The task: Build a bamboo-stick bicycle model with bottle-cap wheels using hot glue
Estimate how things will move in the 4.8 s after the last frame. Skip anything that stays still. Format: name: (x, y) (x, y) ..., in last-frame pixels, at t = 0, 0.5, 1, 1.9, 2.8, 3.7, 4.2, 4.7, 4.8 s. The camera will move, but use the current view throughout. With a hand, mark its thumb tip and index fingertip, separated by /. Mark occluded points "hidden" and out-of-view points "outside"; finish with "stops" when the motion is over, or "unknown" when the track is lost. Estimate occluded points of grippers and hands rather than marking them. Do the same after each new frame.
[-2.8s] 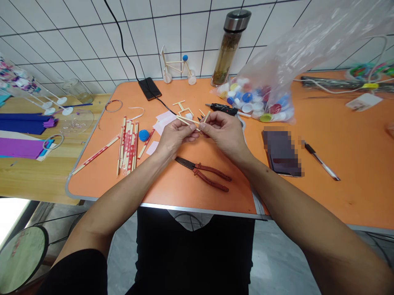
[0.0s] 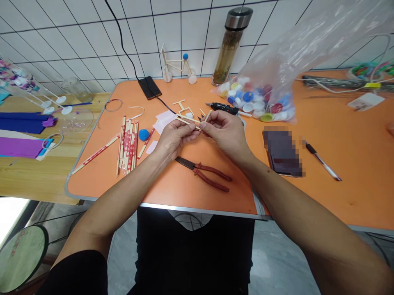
long bamboo stick: (189, 118) (189, 118) (194, 114) (193, 115) (188, 119) (173, 112) (187, 121) stops
long bamboo stick: (188, 124) (188, 123) (195, 137) (195, 145) (194, 147) (194, 145) (199, 123) (196, 124) (195, 124)
short bamboo stick: (207, 117) (206, 117) (212, 113) (212, 113) (208, 117) (195, 141) (204, 117) (200, 121) (199, 121)
left hand: (197, 125)/(194, 124) (197, 124)/(194, 124) (201, 143)/(196, 130) (191, 144)/(193, 143) (198, 118)/(192, 118) (181, 106)/(176, 112) (196, 120)/(190, 121) (203, 127)/(197, 125) (203, 126)/(197, 123)
right hand: (194, 122)/(206, 127) (194, 122)/(205, 127) (198, 118)/(209, 124) (198, 118)/(211, 125) (194, 122)/(206, 127) (202, 142)/(201, 146) (201, 125)/(205, 129) (193, 126)/(198, 131) (192, 126)/(198, 132)

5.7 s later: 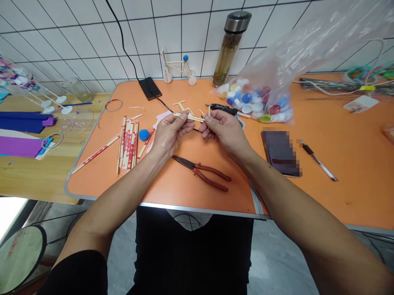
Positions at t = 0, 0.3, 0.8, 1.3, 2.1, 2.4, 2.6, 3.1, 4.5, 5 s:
long bamboo stick: (187, 116) (187, 116) (188, 116) (194, 116) (197, 115) stops
short bamboo stick: (209, 112) (208, 112) (212, 113) (220, 116) (224, 115) (226, 110) (226, 109) (214, 123) hidden hidden
left hand: (191, 110)/(188, 114) (190, 111)/(188, 115) (190, 111)/(188, 114) (188, 107)/(191, 114) (189, 109)/(189, 115) (184, 111)/(183, 115) (185, 112)/(184, 116) (185, 111)/(182, 115) (184, 112)/(184, 116) (180, 106)/(188, 112)
right hand: (203, 115)/(205, 121) (203, 115)/(205, 121) (203, 112)/(208, 122) (202, 114)/(209, 124) (205, 109)/(213, 122) (212, 103)/(214, 117) (209, 105)/(214, 115) (211, 103)/(204, 109) (212, 106)/(212, 117) (211, 109)/(214, 116)

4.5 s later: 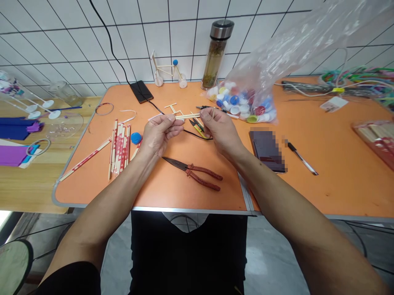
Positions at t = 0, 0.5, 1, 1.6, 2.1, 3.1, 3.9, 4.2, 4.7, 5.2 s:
long bamboo stick: (188, 115) (187, 115) (187, 116) (187, 117) (188, 115) (188, 116) (187, 116) (182, 121) (180, 127) (175, 126)
long bamboo stick: (188, 118) (187, 118) (187, 119) (186, 120) (187, 118) (187, 119) (182, 146) stops
left hand: (175, 115)/(175, 119) (171, 109)/(179, 115) (176, 115)/(179, 116) (179, 113)/(178, 119) (176, 113)/(174, 119) (176, 115)/(175, 120) (173, 142)/(174, 144) (184, 132)/(184, 125) (186, 129)/(185, 128) (182, 125)/(183, 127)
right hand: (199, 110)/(201, 120) (199, 112)/(204, 119) (199, 113)/(203, 119) (197, 113)/(202, 120) (200, 110)/(203, 118) (199, 110)/(203, 123) (198, 111)/(203, 121) (194, 116)/(199, 123) (187, 121)/(195, 129) unknown

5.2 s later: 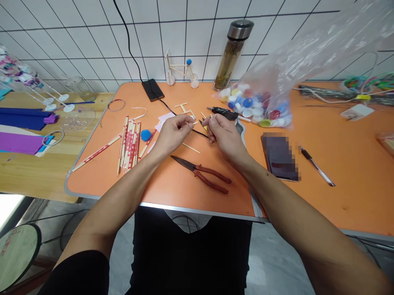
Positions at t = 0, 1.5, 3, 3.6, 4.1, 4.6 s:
left hand: (193, 125)/(194, 127) (196, 124)/(202, 124) (192, 128)/(201, 127) (193, 128)/(200, 126) stops

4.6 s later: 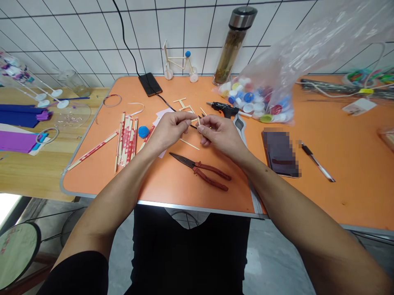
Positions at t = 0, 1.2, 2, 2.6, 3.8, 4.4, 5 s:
left hand: (190, 124)/(198, 121) (189, 124)/(197, 122) (191, 124)/(197, 124) (193, 128)/(194, 130) (201, 116)/(194, 117) stops
right hand: (191, 126)/(198, 128) (191, 127)/(197, 129) (195, 130)/(197, 129) (193, 126)/(200, 129) (197, 117)/(202, 123) stops

